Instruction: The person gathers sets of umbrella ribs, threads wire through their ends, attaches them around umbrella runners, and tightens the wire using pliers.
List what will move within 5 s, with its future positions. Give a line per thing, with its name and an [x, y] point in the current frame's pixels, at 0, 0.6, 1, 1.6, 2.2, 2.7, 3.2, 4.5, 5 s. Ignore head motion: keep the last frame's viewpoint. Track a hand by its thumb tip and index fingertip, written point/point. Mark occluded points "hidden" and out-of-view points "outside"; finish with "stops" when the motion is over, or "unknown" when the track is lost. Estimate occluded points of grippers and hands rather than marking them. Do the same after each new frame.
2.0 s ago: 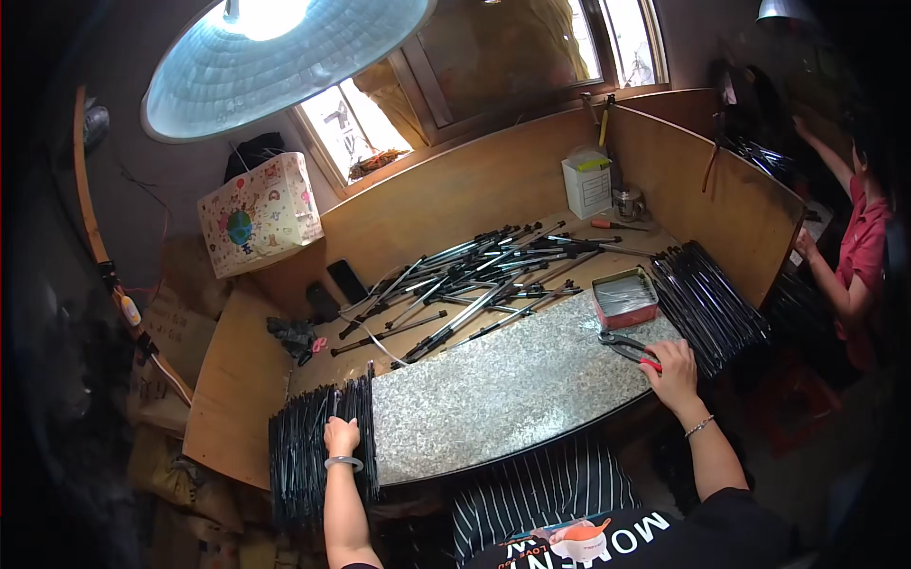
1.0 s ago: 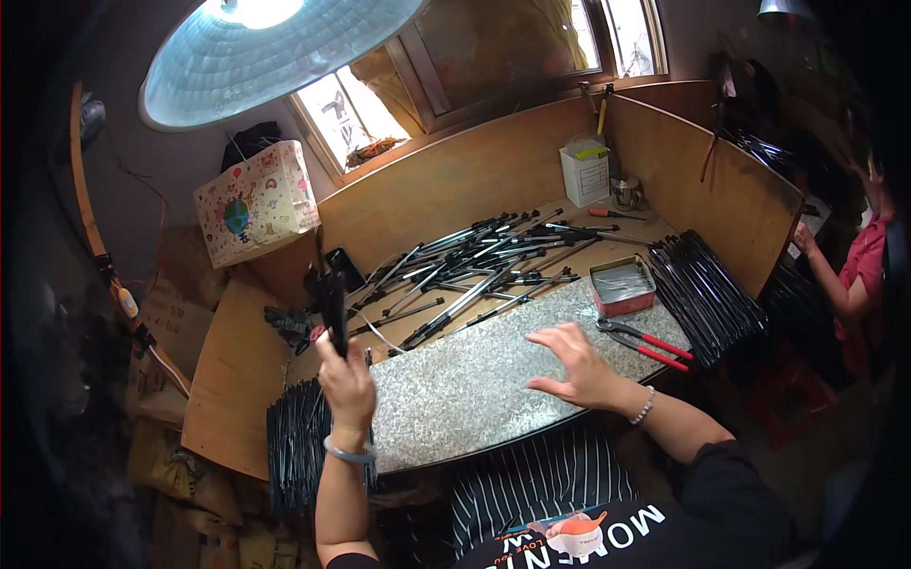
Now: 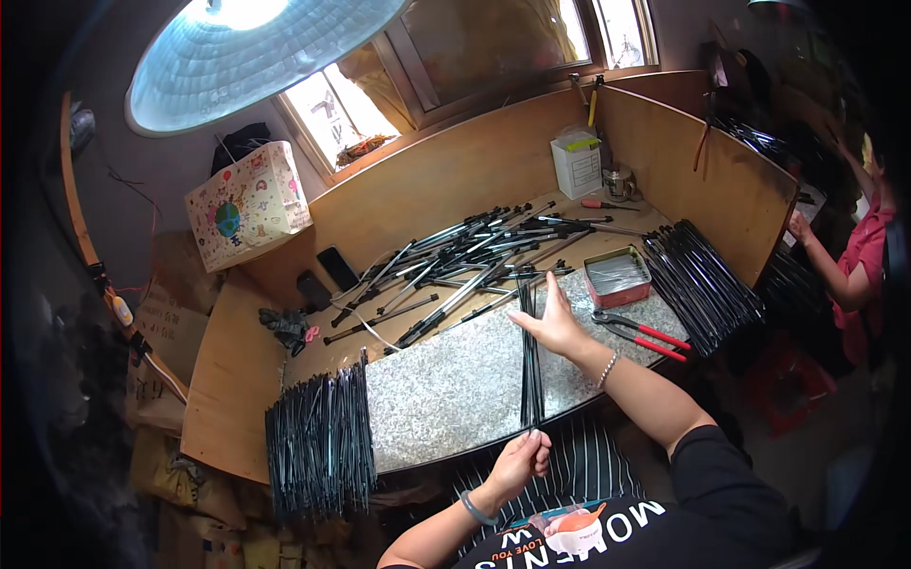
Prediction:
bunch of black umbrella ribs: [531, 358] [517, 340] [489, 366] [496, 356] [488, 354] [501, 345] [486, 338] [518, 328] [488, 316]
left hand: [537, 432]/[546, 444] [560, 443]/[564, 459] [469, 354]/[396, 315] [487, 326]/[460, 292] [475, 323]/[448, 298] [485, 328]/[462, 296] [450, 324]/[422, 298] [497, 323]/[479, 293] [390, 321]/[364, 298]
right hand: [511, 306]/[529, 288] [531, 414]/[524, 412] [568, 435]/[545, 426] [561, 415]/[538, 401] [579, 353]/[558, 352] [553, 389]/[537, 394] [582, 351]/[574, 356] [559, 377]/[550, 384] [608, 318]/[605, 328]

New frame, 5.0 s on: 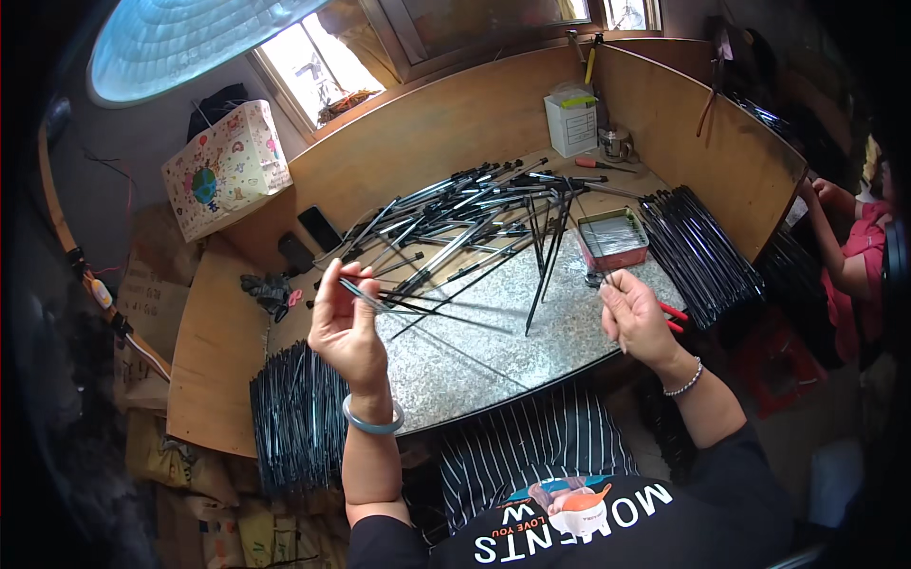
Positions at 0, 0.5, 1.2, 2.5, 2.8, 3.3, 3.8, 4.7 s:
bunch of black umbrella ribs: [477, 277] [520, 292] [500, 278] [514, 256] [489, 285] [498, 294] [542, 329] [533, 327]
left hand: [370, 283]/[341, 259] [505, 297]/[466, 247] [393, 336]/[382, 319] [288, 312]/[298, 313] [422, 308]/[434, 312] [437, 315]/[446, 307] [537, 300]/[542, 296] [535, 349]/[554, 335]
right hand: [607, 283]/[603, 293] [566, 340]/[557, 341] [569, 321]/[540, 313] [549, 300]/[529, 291] [527, 324]/[501, 322] [552, 327]/[520, 335] [576, 397]/[574, 393] [526, 344]/[518, 333]

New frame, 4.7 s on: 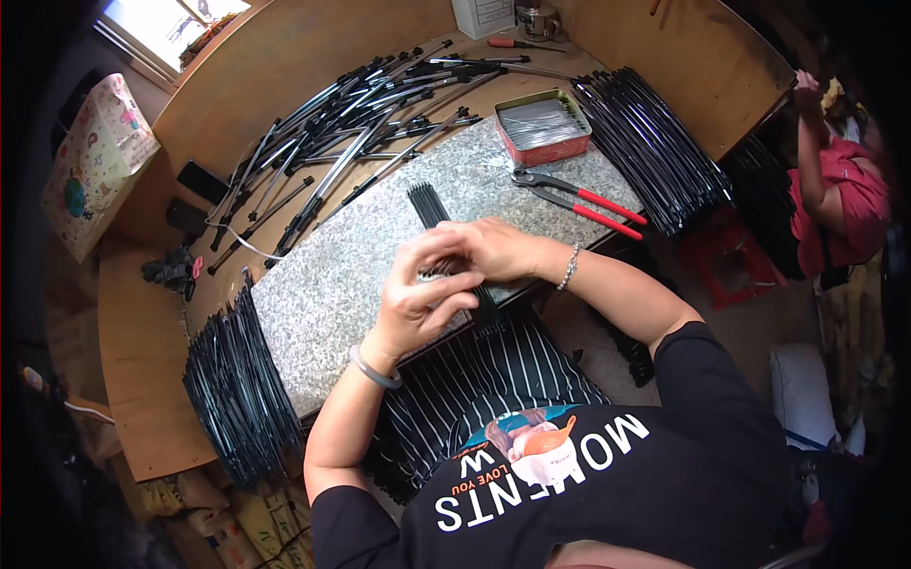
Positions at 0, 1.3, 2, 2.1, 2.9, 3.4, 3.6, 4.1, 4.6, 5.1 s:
bunch of black umbrella ribs: [450, 249] [454, 261] [455, 261] [455, 261] [456, 262] stops
thin metal wire: hidden [489, 254] [471, 264] [470, 264] [462, 272] [459, 273] [456, 276] [455, 276] [453, 277] [443, 293]
left hand: [455, 280]/[477, 261] [463, 269]/[496, 253] [474, 272]/[497, 257] [474, 272]/[497, 257] [478, 289]/[489, 275] [477, 299]/[465, 293] [477, 297]/[465, 292] [478, 296]/[467, 289] [477, 295]/[467, 285] [482, 307]/[472, 295]
right hand: [445, 268]/[434, 255] [511, 257]/[501, 247] [497, 267]/[484, 258] [497, 267]/[483, 258] [481, 280]/[460, 265] [486, 277]/[477, 266] [486, 277]/[475, 266] unknown

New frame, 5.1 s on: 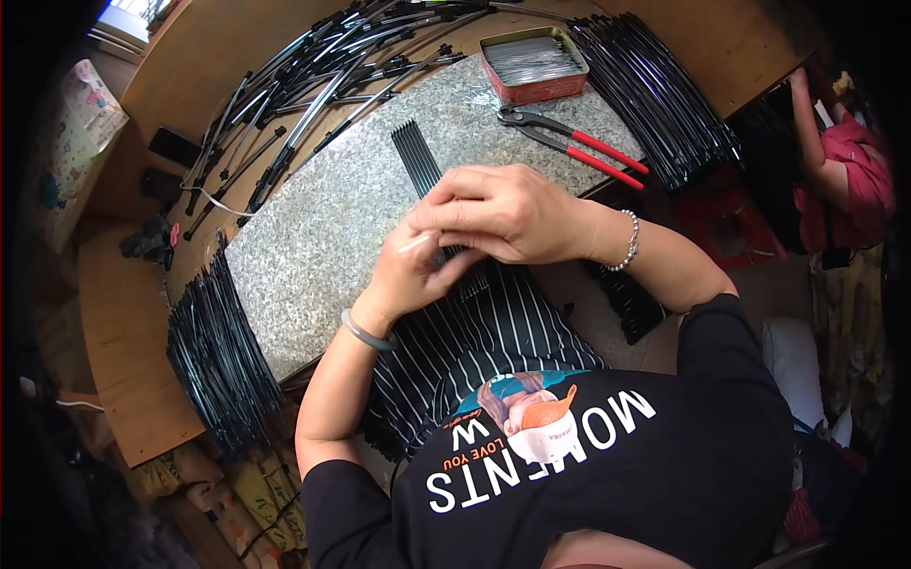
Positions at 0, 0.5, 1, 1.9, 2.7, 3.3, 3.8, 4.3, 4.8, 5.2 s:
bunch of black umbrella ribs: [440, 212] [457, 230] [477, 251] [431, 338] [430, 339] [437, 345] [390, 356] [519, 239] [508, 248] [502, 259]
umbrella shaft with runner: hidden hidden hidden hidden hidden hidden hidden [357, 121] [261, 141] [207, 211]
thin metal wire: [420, 242] [513, 284] [546, 320] [388, 458] [382, 456] [386, 461] hidden hidden hidden hidden
thin metal wire: hidden hidden hidden [489, 230] [478, 236] [473, 244] [478, 223] [484, 195] stops
left hand: [467, 257]/[454, 244] [476, 303]/[484, 220] [497, 303]/[515, 243] [450, 404]/[449, 346] [441, 414]/[448, 359] [444, 419]/[452, 366] [436, 411]/[449, 343] [356, 120]/[351, 114] [244, 98]/[227, 77] [90, 147]/[98, 98]
right hand: [458, 239]/[437, 225] [519, 91]/[519, 87] [534, 59]/[538, 54] [514, 241]/[504, 230] [510, 247]/[496, 237] [508, 249]/[491, 240] [504, 312]/[480, 264] [501, 278]/[484, 271] [495, 279]/[479, 278] [492, 292]/[473, 280]

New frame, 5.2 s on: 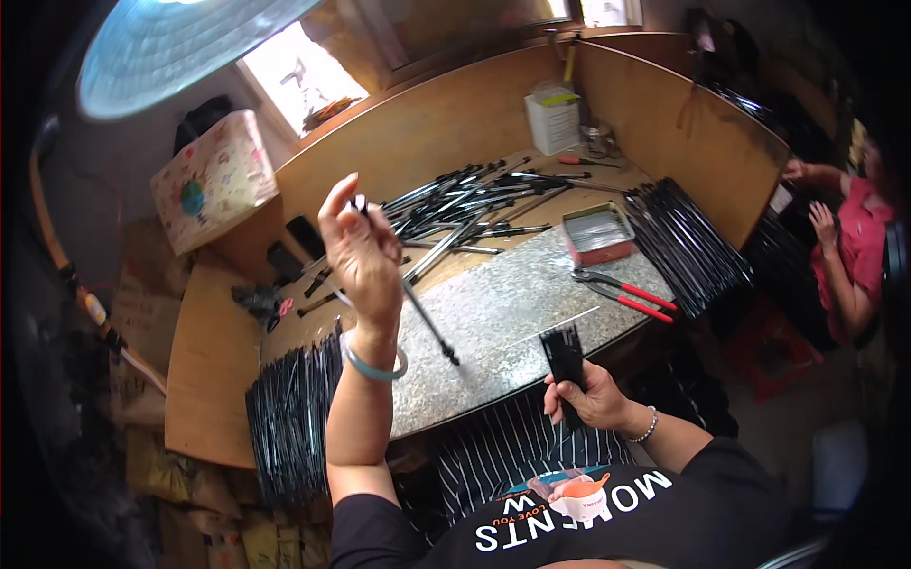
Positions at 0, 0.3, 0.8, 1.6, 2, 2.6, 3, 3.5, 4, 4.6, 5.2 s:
bunch of black umbrella ribs: [565, 367] [550, 363] [606, 364] [553, 354] [540, 353] [520, 341] [517, 350] [517, 344] [514, 344] [515, 339] [507, 350]
umbrella shaft with runner: [407, 287] [414, 322] [440, 340] [487, 372] [489, 364] [502, 360] [504, 367] [509, 367] [509, 357] stops
thin metal wire: [558, 327] hidden hidden [540, 304] [515, 311] [493, 303] [501, 310] hidden hidden hidden [504, 317]
left hand: [346, 213]/[341, 184] [330, 239]/[341, 222] [350, 230]/[375, 226] [458, 321]/[453, 284] [458, 320]/[457, 281] [474, 322]/[466, 287] [475, 318]/[475, 292] [475, 313]/[492, 290] [477, 314]/[478, 289] [479, 318]/[486, 294] [482, 325]/[477, 298]
right hand: [557, 388]/[544, 383] [548, 386]/[540, 388] [604, 384]/[593, 386] [546, 372]/[532, 373] [532, 365]/[521, 369] [518, 362]/[500, 363] [512, 357]/[508, 344] [512, 353]/[503, 352] [508, 357]/[516, 341] [515, 351]/[513, 342] [517, 358]/[526, 337]

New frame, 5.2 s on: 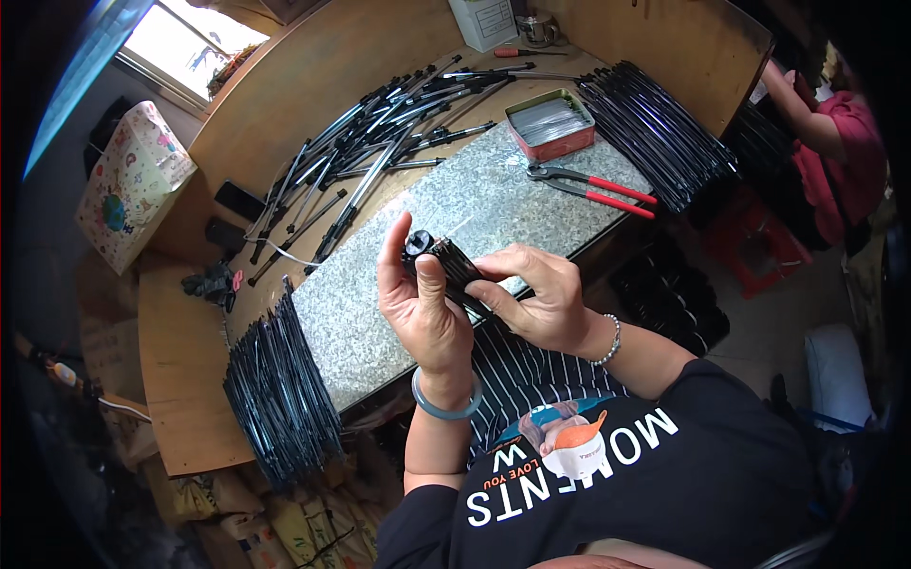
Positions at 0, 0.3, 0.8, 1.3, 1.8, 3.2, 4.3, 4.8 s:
bunch of black umbrella ribs: [460, 279] [466, 281] [468, 285] [471, 291] [434, 305] [412, 297] [440, 314] [398, 306]
umbrella shaft with runner: [455, 292] [463, 294] [467, 296] [469, 302] [446, 309] [440, 321] [451, 325] [435, 328]
red-handled pliers: [591, 188] [591, 188] [591, 188] [591, 188] [591, 188] [524, 243] [455, 208] [520, 245]
thin metal wire: [448, 238] [451, 239] [456, 242] [447, 266] [439, 290] [421, 267] [452, 290] [401, 281]
left hand: [420, 255]/[410, 219] [420, 267]/[413, 227] [407, 271]/[416, 225] [401, 276]/[419, 230] [461, 277]/[450, 250] [436, 267]/[430, 248] [469, 277]/[454, 253] [425, 270]/[416, 246]
right hand: [475, 286]/[481, 258] [480, 281]/[482, 265] [477, 278]/[476, 268] [470, 273]/[467, 273] [484, 330]/[484, 273] [568, 253]/[559, 232] [494, 310]/[486, 271] [568, 267]/[559, 237]

